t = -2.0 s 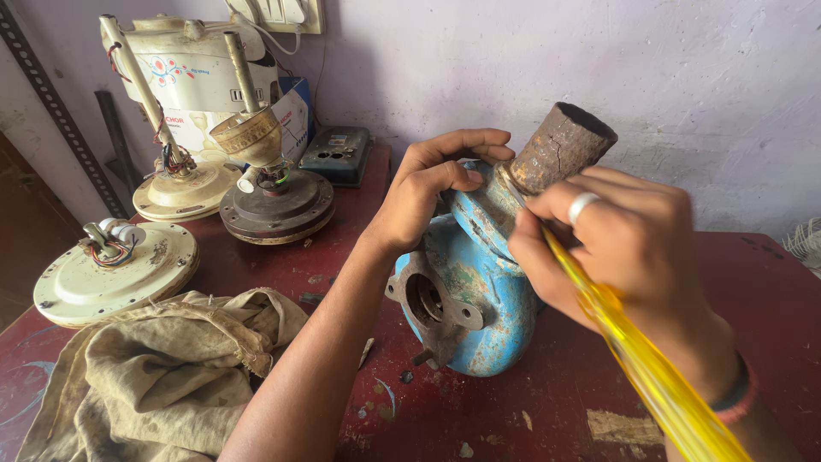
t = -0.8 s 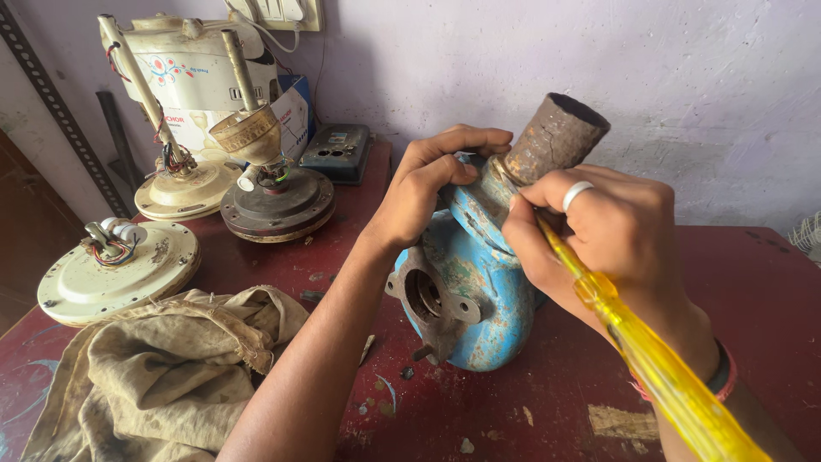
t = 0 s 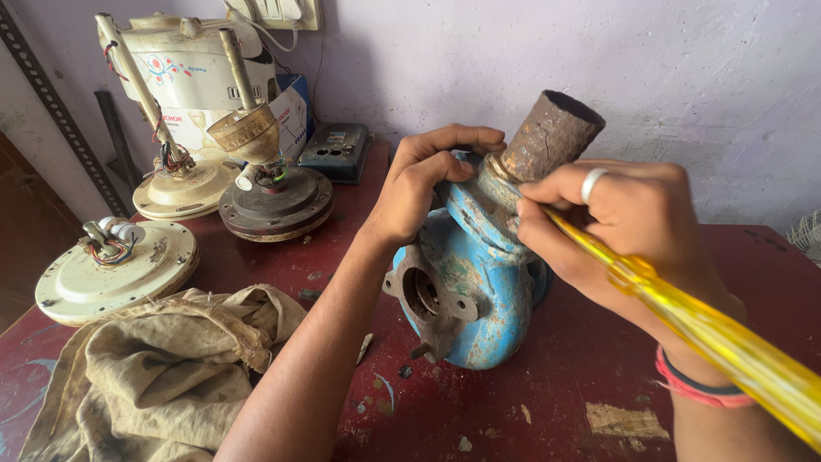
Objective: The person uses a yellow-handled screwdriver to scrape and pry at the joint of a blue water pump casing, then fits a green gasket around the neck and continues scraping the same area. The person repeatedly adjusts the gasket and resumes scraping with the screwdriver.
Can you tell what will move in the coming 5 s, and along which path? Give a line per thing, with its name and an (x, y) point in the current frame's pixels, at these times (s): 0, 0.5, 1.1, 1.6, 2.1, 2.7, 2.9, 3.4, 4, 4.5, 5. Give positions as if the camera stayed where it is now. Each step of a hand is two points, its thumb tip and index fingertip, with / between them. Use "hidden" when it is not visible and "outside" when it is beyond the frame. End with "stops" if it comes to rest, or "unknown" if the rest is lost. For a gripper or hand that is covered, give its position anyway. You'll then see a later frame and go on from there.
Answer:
yellow-handled screwdriver: (657, 293) (644, 291) (647, 301) (617, 304) (628, 289) (630, 293) (628, 301) (809, 356) hidden hidden hidden
left hand: (459, 171)/(499, 138) (462, 173)/(508, 142) (461, 173)/(505, 144) (464, 175)/(505, 150) (466, 178)/(509, 151) (466, 176)/(505, 153) (461, 173)/(504, 149) (454, 170)/(492, 147) (435, 152)/(474, 134) (446, 158)/(487, 138) (447, 162)/(486, 141)
right hand: (521, 204)/(524, 192) (517, 193)/(523, 186) (521, 205)/(524, 202) (508, 192)/(510, 189) (510, 179)/(514, 178) (510, 182)/(512, 178) (523, 199)/(526, 198) (653, 211)/(640, 216) (678, 150)/(673, 160) (673, 133)/(673, 147) unknown

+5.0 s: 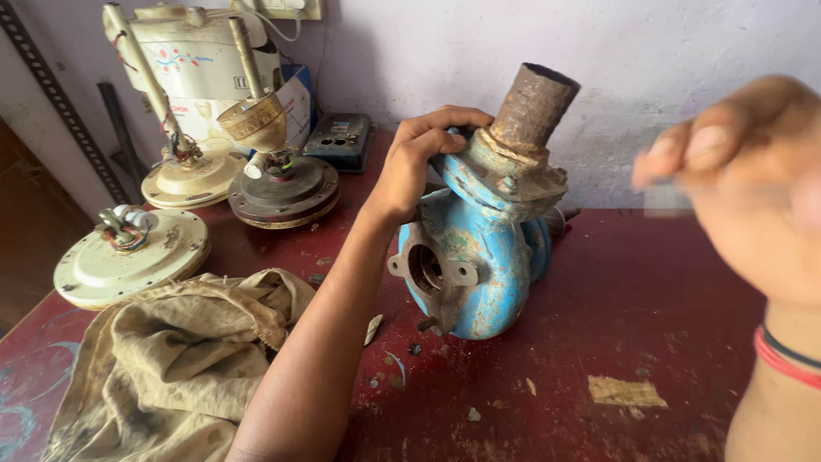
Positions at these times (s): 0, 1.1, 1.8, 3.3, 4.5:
green gasket strip: hidden hidden (337, 286) (442, 127) (519, 122)
left hand: (453, 143)/(490, 123) (454, 150)/(493, 129) (337, 273)/(328, 260) (428, 102)/(402, 90) (500, 111)/(478, 122)

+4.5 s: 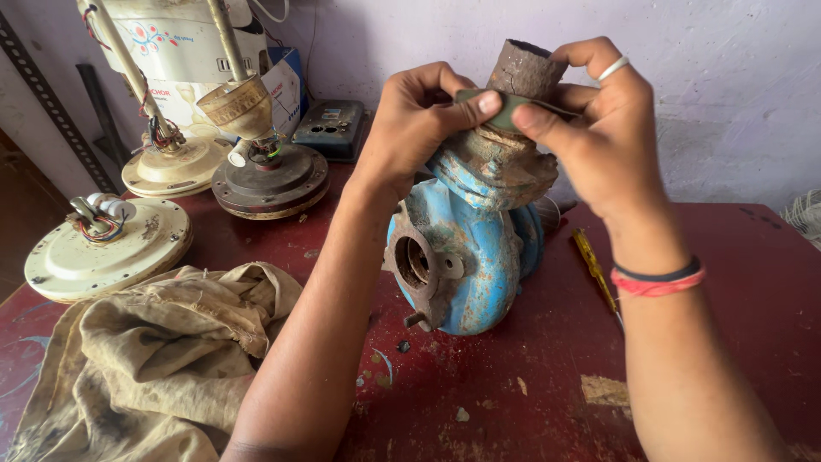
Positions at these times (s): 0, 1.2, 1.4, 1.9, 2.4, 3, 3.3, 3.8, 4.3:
green gasket strip: (511, 110) (502, 102) (506, 99) (512, 106) (516, 90) (521, 84) (514, 89) (498, 98) (512, 98)
left hand: (491, 99)/(468, 110) (488, 87)/(466, 98) (491, 88)/(454, 77) (504, 113)/(492, 79) (493, 148)/(484, 57) (485, 140)/(488, 58) (486, 127)/(495, 57) (482, 125)/(481, 79) (498, 141)/(494, 94)
right hand: (505, 111)/(543, 70) (516, 107)/(546, 64) (520, 111)/(540, 66) (521, 106)/(540, 60) (518, 95)/(540, 57) (526, 91)/(538, 54) (505, 94)/(532, 56) (505, 99)/(528, 55) (515, 97)/(528, 66)

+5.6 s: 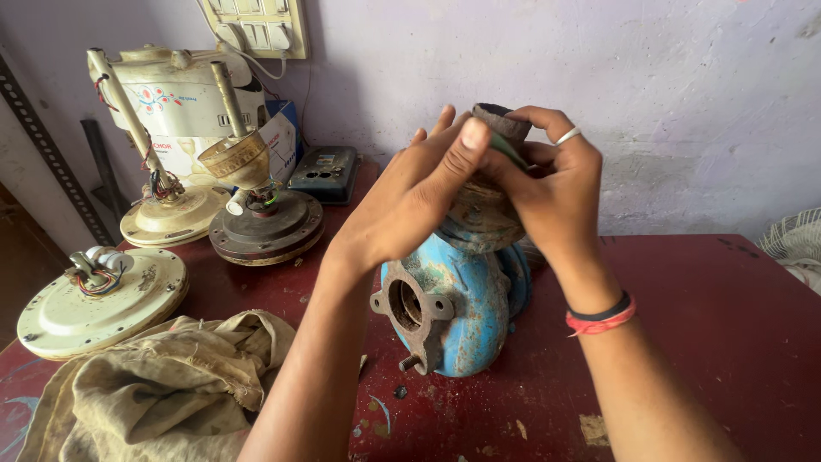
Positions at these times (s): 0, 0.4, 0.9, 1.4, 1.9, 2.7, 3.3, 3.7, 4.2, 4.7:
green gasket strip: (504, 146) (502, 142) (497, 136) (486, 143) (498, 153) (495, 159) (484, 166) (486, 167) (482, 172) (485, 157)
left hand: (477, 138)/(482, 122) (473, 135)/(478, 136) (478, 143)/(472, 116) (495, 157)/(468, 141) (488, 148)/(482, 150) (479, 139)/(481, 138) (463, 139)/(458, 138) (471, 147)/(466, 140) (474, 161)/(453, 139) (473, 147)/(460, 142)
right hand: (498, 143)/(507, 121) (499, 143)/(510, 121) (502, 140)/(507, 117) (494, 151)/(502, 113) (494, 156)/(509, 109) (484, 160)/(491, 131) (498, 164)/(491, 146) (498, 157)/(485, 148) (489, 159)/(481, 155) (485, 163)/(481, 155)

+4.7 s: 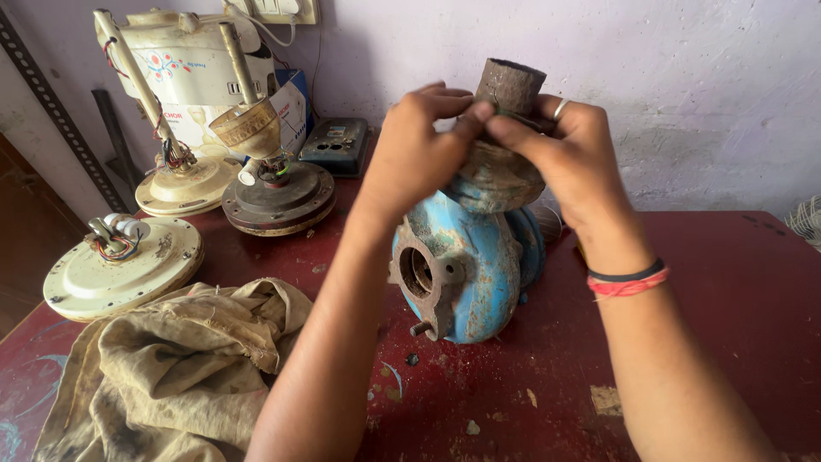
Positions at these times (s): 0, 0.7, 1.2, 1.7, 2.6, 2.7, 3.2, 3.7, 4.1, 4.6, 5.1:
green gasket strip: (504, 121) (503, 131) (506, 107) (520, 107) (494, 116) (487, 113) (478, 134) (464, 138) (464, 138) (484, 147) (485, 149)
left hand: (492, 108)/(478, 105) (500, 115)/(472, 103) (512, 111)/(467, 67) (502, 73)/(462, 56) (471, 96)/(457, 73) (465, 94)/(455, 71) (464, 110)/(456, 84) (459, 114)/(463, 104) (462, 114)/(470, 99) (470, 119)/(470, 98) (476, 127)/(477, 96)
right hand: (504, 127)/(499, 119) (512, 115)/(501, 114) (514, 108)/(502, 115) (515, 109)/(506, 103) (505, 109)/(497, 101) (501, 110)/(492, 103) (482, 126)/(489, 114) (480, 129)/(486, 112) (486, 133)/(491, 116) (488, 135)/(489, 114) (488, 144)/(487, 120)

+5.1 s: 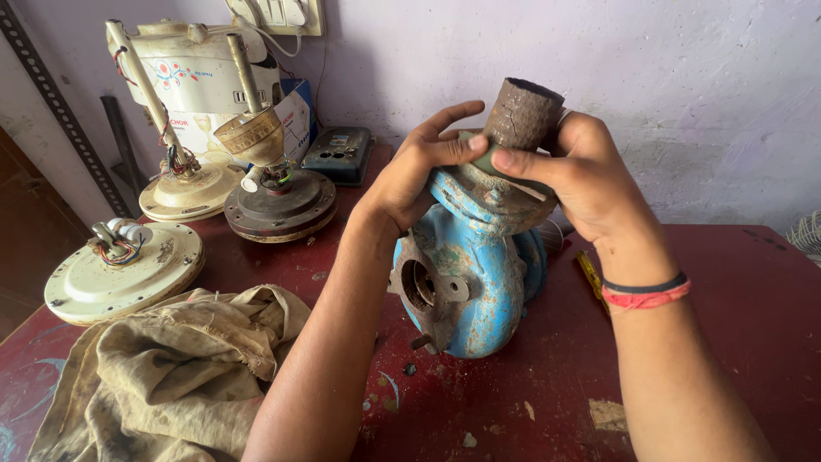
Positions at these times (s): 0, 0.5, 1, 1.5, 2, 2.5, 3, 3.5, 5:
green gasket strip: (486, 160) (470, 154) (484, 160) (486, 159) (479, 155) (467, 125) (492, 136) (496, 117) hidden
left hand: (478, 139)/(479, 107) (471, 125)/(483, 107) (480, 135)/(483, 106) (473, 126)/(480, 105) (475, 126)/(484, 106) (438, 99)/(482, 102) (465, 114)/(464, 117) (477, 133)/(476, 126) (470, 88)/(469, 116)
right hand: (489, 156)/(489, 132) (482, 152)/(490, 131) (492, 164)/(495, 139) (488, 167)/(496, 140) (483, 160)/(495, 135) (483, 136)/(496, 128) (528, 117)/(562, 169) (529, 107)/(535, 150) (531, 105)/(518, 117)

